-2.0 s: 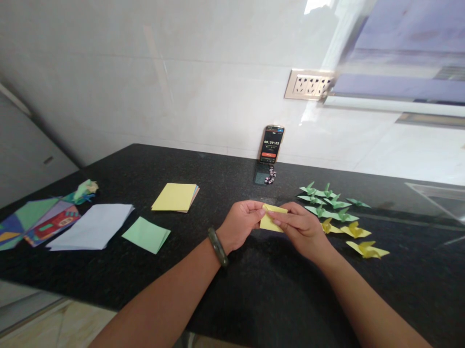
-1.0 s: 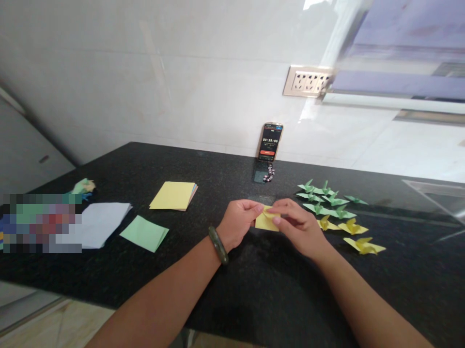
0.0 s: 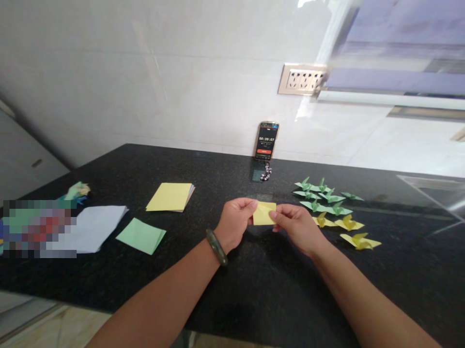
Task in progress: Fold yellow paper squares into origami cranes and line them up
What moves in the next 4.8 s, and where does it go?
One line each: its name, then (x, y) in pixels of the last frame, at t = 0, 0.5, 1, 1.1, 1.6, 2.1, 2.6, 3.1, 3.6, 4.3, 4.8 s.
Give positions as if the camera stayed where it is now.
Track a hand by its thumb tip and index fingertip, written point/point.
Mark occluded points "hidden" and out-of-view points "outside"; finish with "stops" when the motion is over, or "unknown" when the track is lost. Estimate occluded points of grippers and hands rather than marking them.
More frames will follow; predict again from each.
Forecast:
folded yellow origami paper: (264, 214) (270, 222) (272, 223) (270, 221) (262, 208) (263, 208) (268, 208) stops
left hand: (262, 200)/(263, 206) (274, 223)/(272, 228) (277, 223)/(277, 227) (273, 217)/(275, 221) (261, 203)/(267, 208) (261, 205)/(268, 207) (270, 218)/(277, 210) (270, 220)/(278, 210) (276, 219)/(273, 223) (275, 219)/(275, 223) (272, 216)/(276, 221)
right hand: (269, 212)/(273, 222) (273, 211)/(274, 219) (272, 212)/(273, 220) (274, 209)/(272, 213) (273, 214)/(272, 215) (273, 218)/(266, 209) (277, 217)/(267, 217) (273, 210)/(273, 213) (273, 211)/(273, 216) (274, 208)/(278, 218) (279, 201)/(276, 201)

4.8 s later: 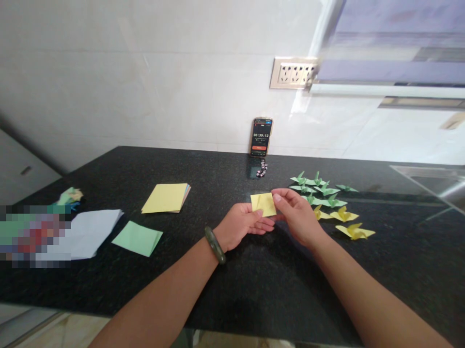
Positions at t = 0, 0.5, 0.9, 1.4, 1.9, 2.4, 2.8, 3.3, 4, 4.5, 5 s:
left hand: (268, 211)/(271, 216) (271, 211)/(270, 215) (266, 208)/(265, 212) (266, 209)/(266, 213) (265, 212)/(268, 215) (259, 197)/(269, 212) (266, 214)/(267, 223) (268, 210)/(264, 219) (263, 208)/(261, 216) (259, 199)/(260, 205) (255, 201)/(256, 201)
right hand: (274, 196)/(271, 197) (266, 204)/(272, 213) (269, 205)/(269, 208) (266, 205)/(269, 207) (267, 203)/(269, 207) (270, 201)/(274, 189) (270, 202)/(274, 189) (268, 204)/(271, 194) (271, 203)/(270, 199) (270, 210)/(264, 208) (268, 214)/(257, 211)

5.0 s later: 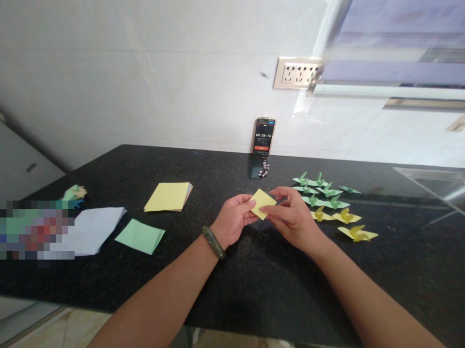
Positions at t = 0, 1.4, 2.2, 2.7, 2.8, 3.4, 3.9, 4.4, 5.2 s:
left hand: (257, 201)/(258, 200) (262, 205)/(268, 199) (273, 208)/(269, 202) (267, 205)/(267, 202) (266, 204)/(266, 201) (264, 202)/(263, 197) (262, 200)/(265, 201) (258, 198)/(260, 201) (257, 197)/(261, 202)
right hand: (271, 214)/(259, 211) (272, 205)/(273, 207) (273, 203)/(273, 208) (270, 204)/(273, 207) (270, 202)/(278, 197) (265, 208)/(272, 216) (261, 210)/(263, 215) (264, 209)/(267, 211) (272, 213)/(258, 208)

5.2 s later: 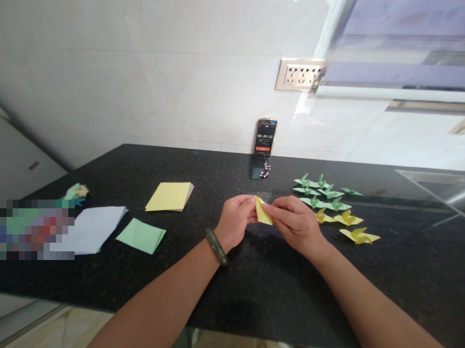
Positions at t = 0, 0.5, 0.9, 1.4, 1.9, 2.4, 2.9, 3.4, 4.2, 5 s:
folded yellow origami paper: (262, 212) (262, 213) (259, 216) (261, 219) (262, 218) (264, 221) (274, 206) (270, 209) (267, 210) (269, 218)
left hand: (259, 198)/(263, 203) (258, 198)/(262, 205) (262, 199)/(261, 205) (265, 204)/(264, 208) (266, 203)/(261, 211) (265, 201)/(262, 216) (270, 210)/(266, 215) (276, 214)/(273, 225) (269, 208)/(265, 203) (269, 210)/(265, 209)
right hand: (274, 214)/(260, 209) (271, 216)/(259, 213) (269, 217)/(259, 213) (263, 214)/(267, 223) (266, 214)/(267, 222) (259, 219)/(267, 233) (271, 204)/(277, 214) (268, 212)/(269, 214) (268, 210)/(270, 209) (270, 211)/(267, 209)

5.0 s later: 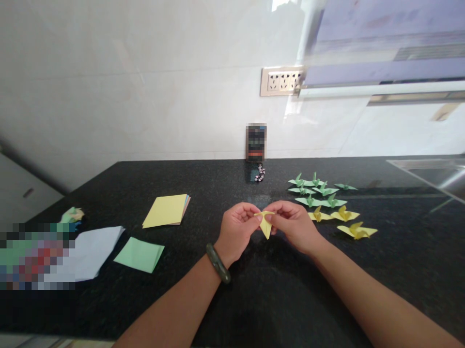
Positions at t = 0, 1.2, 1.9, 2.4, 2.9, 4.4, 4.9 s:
folded yellow origami paper: (265, 223) (263, 222) (263, 218) (258, 215) (263, 214) (263, 218) (263, 223)

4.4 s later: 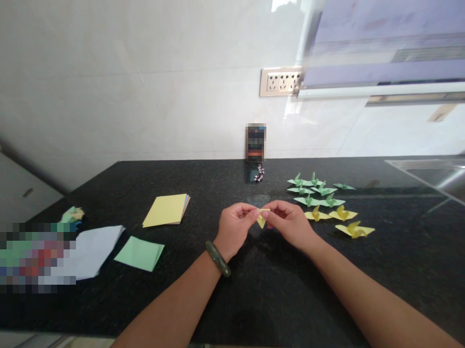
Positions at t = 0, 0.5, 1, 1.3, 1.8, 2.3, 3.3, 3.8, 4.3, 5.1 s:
folded yellow origami paper: (262, 217) (262, 222) (261, 216) (263, 222) (266, 213) (258, 215) (256, 210) (257, 211) (256, 211) (260, 207)
left hand: (261, 211)/(259, 212) (264, 213)/(261, 217) (268, 215)/(267, 220) (270, 220)/(267, 231) (266, 218)/(264, 227) (253, 203)/(252, 213) (257, 206)/(258, 210) (257, 206)/(259, 209) (256, 206)/(259, 208) (264, 216)/(262, 205)

